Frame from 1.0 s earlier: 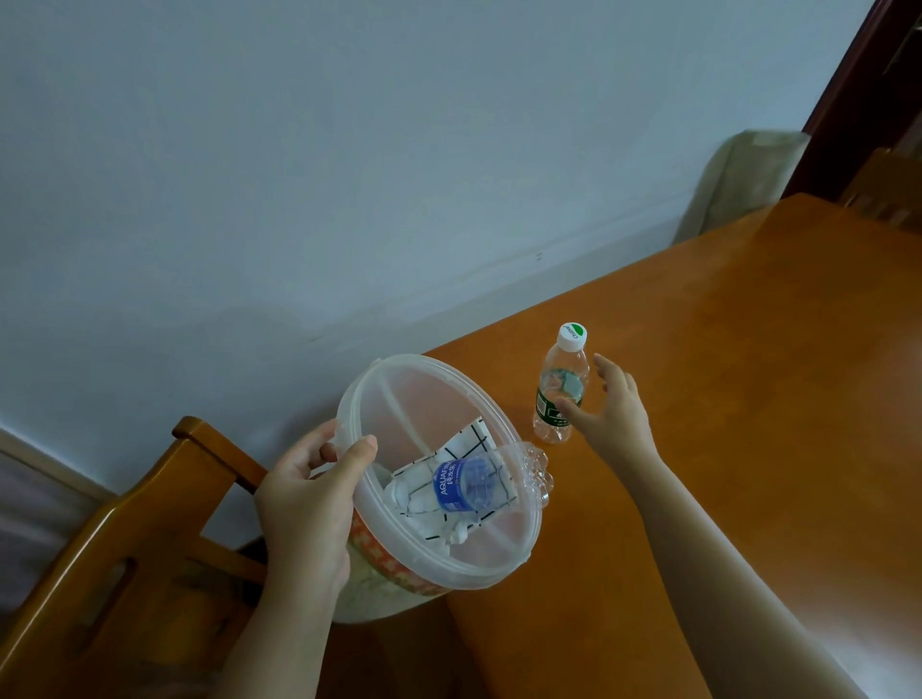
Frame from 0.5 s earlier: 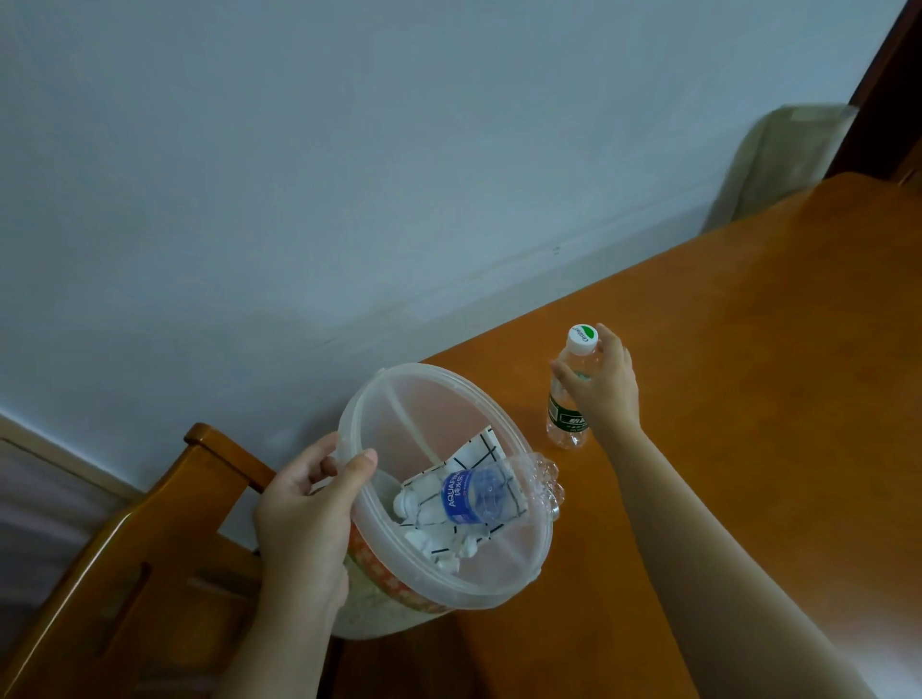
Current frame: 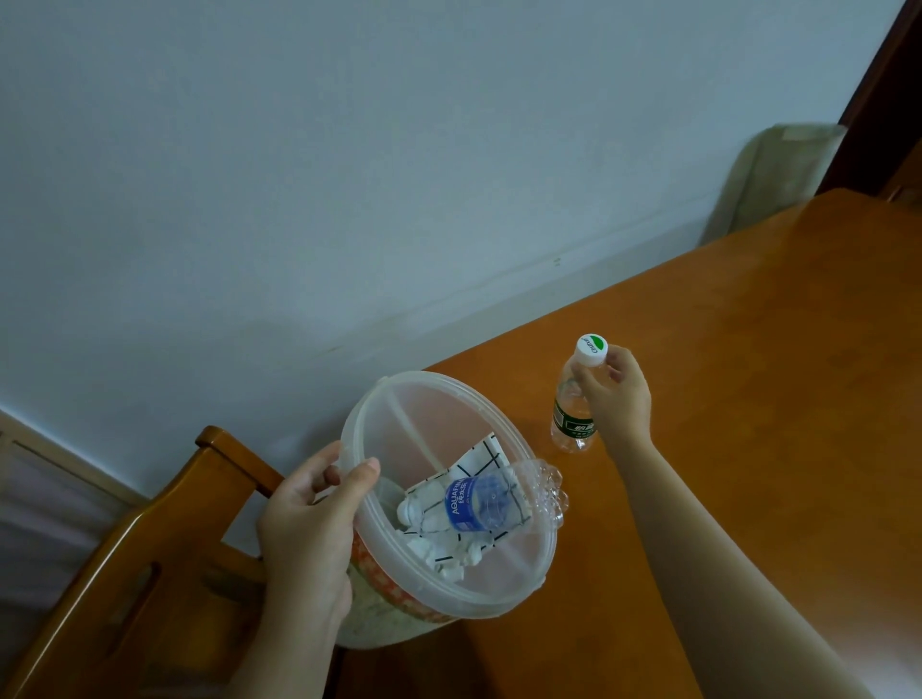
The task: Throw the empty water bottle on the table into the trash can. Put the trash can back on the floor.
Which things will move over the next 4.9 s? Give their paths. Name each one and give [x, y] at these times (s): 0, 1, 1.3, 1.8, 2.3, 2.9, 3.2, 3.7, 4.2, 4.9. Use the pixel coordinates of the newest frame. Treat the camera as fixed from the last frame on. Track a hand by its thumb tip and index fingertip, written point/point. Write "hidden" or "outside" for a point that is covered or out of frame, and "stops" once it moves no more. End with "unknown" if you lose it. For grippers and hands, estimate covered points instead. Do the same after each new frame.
clear water bottle with green label: [579, 396] [436, 488] [405, 574] [399, 577] [398, 611] outside outside outside hidden hidden
translucent plastic trash can: [439, 507] [396, 538] [387, 536] [375, 531] [379, 533] [383, 645] outside outside hidden hidden
left hand: [373, 462]/[349, 437] [328, 487]/[295, 472] [317, 492]/[296, 460] [301, 495]/[273, 463] [294, 502]/[267, 467] [268, 608]/[278, 540] outside/[315, 644] outside unknown
right hand: [573, 363]/[592, 347] [481, 455]/[493, 422] [407, 556]/[415, 524] [420, 584]/[420, 551] [441, 597]/[439, 537] [620, 562]/[602, 528] [642, 697]/[625, 639] outside unknown

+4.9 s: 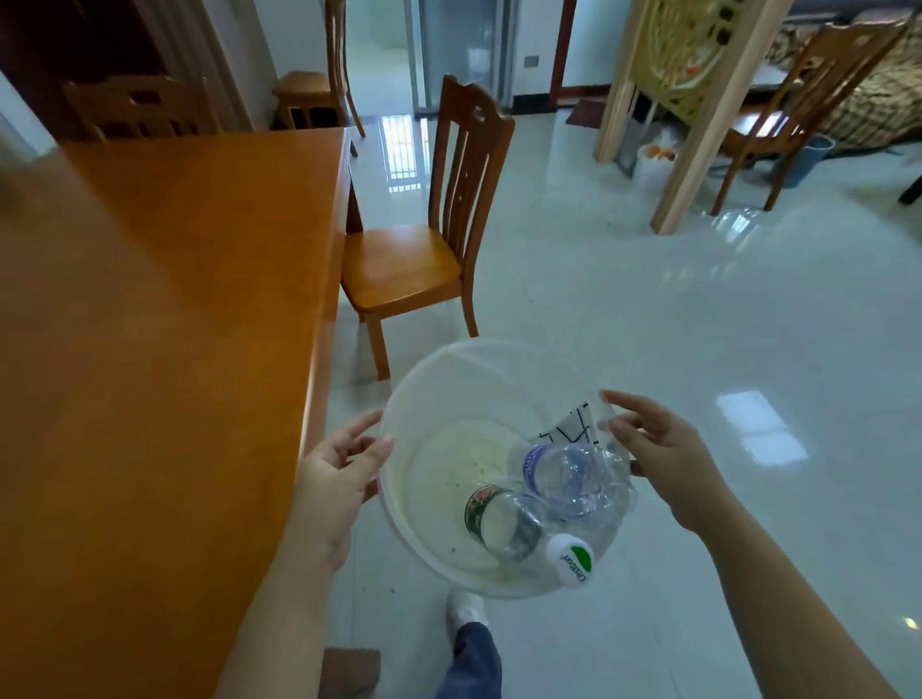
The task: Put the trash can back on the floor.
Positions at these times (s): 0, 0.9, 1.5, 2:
clear water bottle with green label: [520, 527] [517, 422] [499, 476] [490, 482]
translucent plastic trash can: [500, 468] [513, 402] [495, 461] [487, 467]
left hand: [388, 436]/[384, 408] [465, 393]/[464, 381] [456, 454]/[455, 449] [454, 465]/[448, 459]
right hand: [607, 422]/[596, 394] [560, 391]/[557, 383] [530, 453]/[528, 443] [520, 462]/[518, 449]

